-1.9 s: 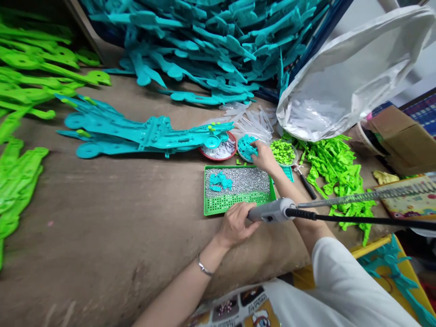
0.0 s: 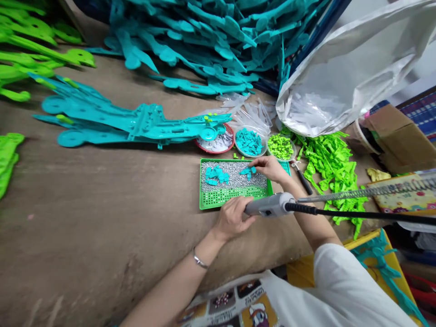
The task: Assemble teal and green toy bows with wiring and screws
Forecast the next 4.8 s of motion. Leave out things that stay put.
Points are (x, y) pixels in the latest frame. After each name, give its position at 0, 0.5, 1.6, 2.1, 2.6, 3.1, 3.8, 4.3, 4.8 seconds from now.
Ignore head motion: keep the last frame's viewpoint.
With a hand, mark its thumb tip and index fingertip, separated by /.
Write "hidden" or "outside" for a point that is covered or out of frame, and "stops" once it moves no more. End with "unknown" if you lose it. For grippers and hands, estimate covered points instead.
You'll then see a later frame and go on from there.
right hand: (253, 170)/(249, 167) (257, 150)/(251, 145) (258, 163)/(257, 160) (258, 164)/(259, 164) (264, 150)/(258, 149) (258, 144)/(256, 146) (262, 141)/(258, 141) (259, 154)/(260, 152) (261, 164)/(259, 162)

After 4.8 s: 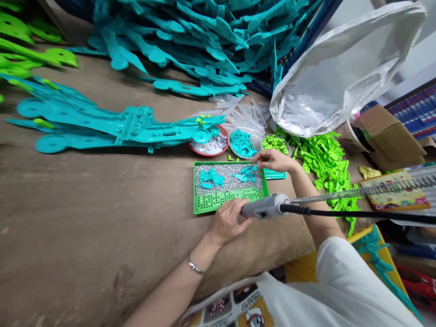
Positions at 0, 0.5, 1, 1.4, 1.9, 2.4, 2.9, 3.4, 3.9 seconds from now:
grey electric screwdriver: (264, 207) (264, 208) (266, 208) (266, 207) (272, 215) (270, 211) stops
clear bowl of small green parts: (275, 144) (274, 147) (277, 138) (248, 136) stops
left hand: (252, 216)/(250, 202) (251, 216)/(250, 203) (252, 216)/(250, 203) (253, 217)/(251, 202) (259, 224)/(257, 208) (256, 220)/(255, 206) stops
right hand: (256, 166)/(254, 163) (276, 162)/(271, 157) (277, 153)/(272, 151) (251, 151)/(245, 151) (258, 178)/(254, 173) (251, 174)/(250, 169) (247, 171)/(244, 166) (245, 173)/(240, 170) (231, 181)/(228, 175)

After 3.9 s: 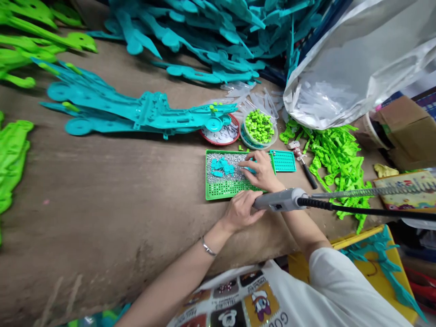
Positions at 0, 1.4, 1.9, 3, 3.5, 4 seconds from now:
grey electric screwdriver: (279, 201) (280, 200) (281, 200) (277, 197) (260, 178) (244, 161)
right hand: (242, 170)/(238, 164) (237, 169)/(233, 165) (230, 170)/(231, 167) (233, 162)/(231, 154) (286, 209)/(283, 207) (290, 253)/(288, 249)

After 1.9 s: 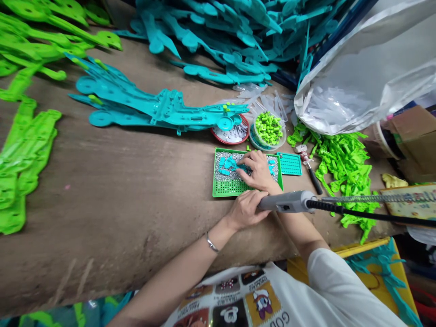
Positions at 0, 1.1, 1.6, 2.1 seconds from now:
grey electric screwdriver: (286, 203) (283, 199) (267, 179) (252, 161)
right hand: (237, 169)/(238, 166) (241, 161)/(239, 154) (290, 212)/(287, 210) (291, 257)/(290, 253)

